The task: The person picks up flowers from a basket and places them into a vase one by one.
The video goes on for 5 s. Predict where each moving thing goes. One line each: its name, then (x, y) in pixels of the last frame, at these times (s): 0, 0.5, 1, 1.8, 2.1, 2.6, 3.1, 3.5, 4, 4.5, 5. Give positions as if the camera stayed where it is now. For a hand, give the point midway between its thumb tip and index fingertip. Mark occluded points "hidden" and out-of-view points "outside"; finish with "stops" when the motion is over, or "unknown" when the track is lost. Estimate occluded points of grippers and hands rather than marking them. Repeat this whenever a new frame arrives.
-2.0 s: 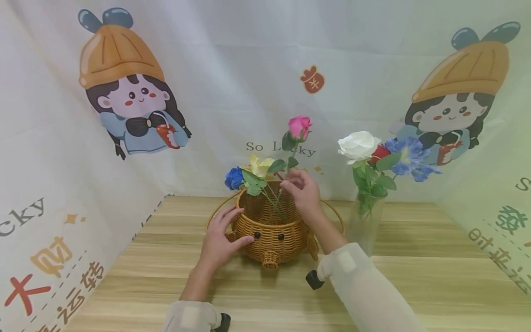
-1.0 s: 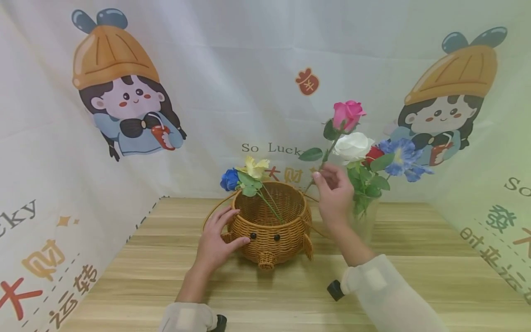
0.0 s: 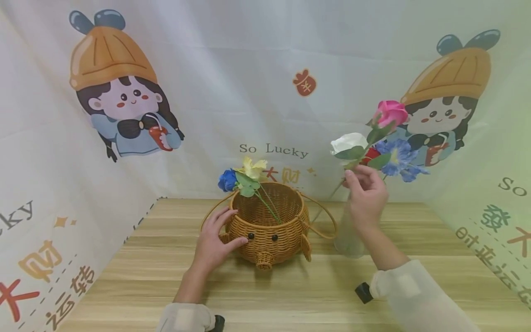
pink rose: (391, 114) (393, 113) (413, 102) (453, 70) (441, 81) (429, 105) (415, 126) (414, 130) (403, 142) (399, 144) (395, 150)
right hand: (338, 169) (351, 168) (363, 161) (387, 139) (382, 146) (376, 159) (369, 172) (368, 174) (362, 183) (357, 185) (356, 191)

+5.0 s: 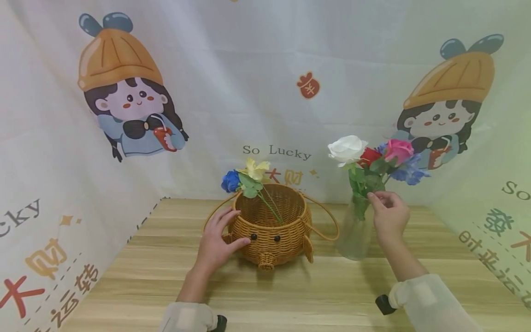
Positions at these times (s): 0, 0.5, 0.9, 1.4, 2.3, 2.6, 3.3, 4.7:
right hand: (358, 193) (359, 194) (358, 200) (336, 205) (304, 199) (293, 192) (269, 181) (262, 192)

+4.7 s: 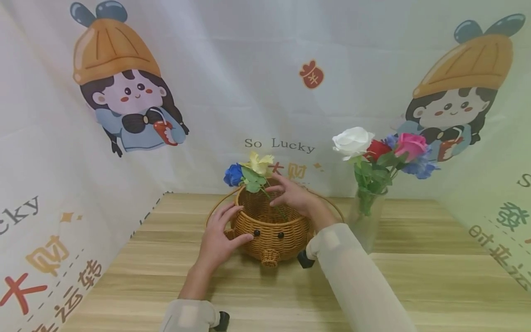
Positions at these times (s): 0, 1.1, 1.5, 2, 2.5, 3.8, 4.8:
blue rose: (234, 175) (238, 175) (241, 171) (236, 169) (244, 157) (264, 129) (328, 96)
right hand: (264, 187) (264, 187) (265, 185) (264, 185) (265, 188) (273, 178) (314, 159)

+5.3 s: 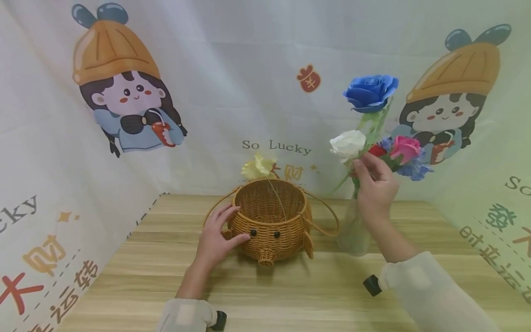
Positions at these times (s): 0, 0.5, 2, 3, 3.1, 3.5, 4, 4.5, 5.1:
blue rose: (371, 94) (409, 86) (471, 86) (455, 127) (454, 132) (445, 146) (441, 158) (443, 171) (442, 179)
right hand: (343, 158) (370, 155) (396, 154) (380, 171) (378, 173) (374, 178) (372, 183) (370, 186) (367, 191)

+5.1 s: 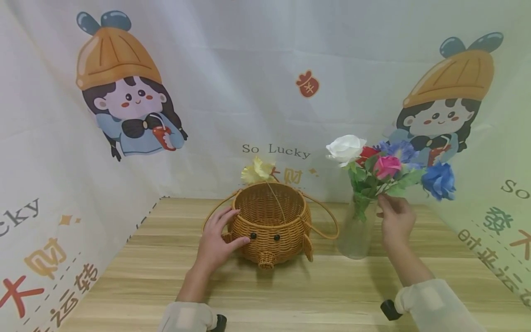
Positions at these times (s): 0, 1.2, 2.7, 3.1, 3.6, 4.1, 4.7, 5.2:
yellow flower: (257, 171) (257, 171) (257, 171) (257, 171) (257, 171) (259, 170) (265, 167) (268, 162)
right hand: (366, 194) (320, 200) (267, 185) (265, 190) (262, 194) (264, 192) (269, 188) (270, 187)

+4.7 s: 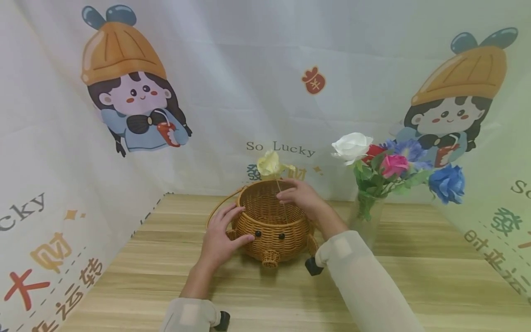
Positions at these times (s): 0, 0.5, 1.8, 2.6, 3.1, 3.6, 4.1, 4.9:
yellow flower: (270, 164) (272, 160) (277, 146) (312, 134) (349, 121) (393, 121) (410, 118) (460, 94)
right hand: (273, 185) (274, 184) (280, 185) (296, 179) (317, 169) (342, 170) (363, 170) (397, 152)

